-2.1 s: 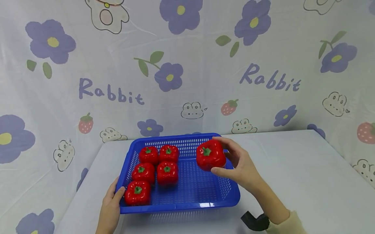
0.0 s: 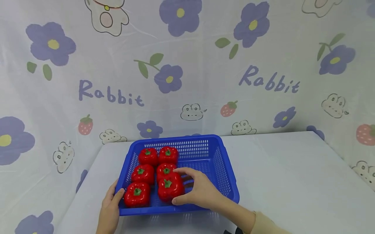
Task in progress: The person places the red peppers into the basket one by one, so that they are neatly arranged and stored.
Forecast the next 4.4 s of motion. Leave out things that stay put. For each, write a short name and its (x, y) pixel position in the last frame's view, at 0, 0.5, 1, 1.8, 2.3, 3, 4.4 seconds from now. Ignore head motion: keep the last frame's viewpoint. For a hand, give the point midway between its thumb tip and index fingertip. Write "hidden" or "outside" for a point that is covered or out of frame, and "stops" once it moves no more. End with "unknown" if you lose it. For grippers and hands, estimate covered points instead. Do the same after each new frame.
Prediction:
red bell pepper: (171, 188) (170, 190) (166, 195) stops
right hand: (177, 178) (178, 181) (175, 184) (166, 186) (167, 188) (175, 187) (179, 186)

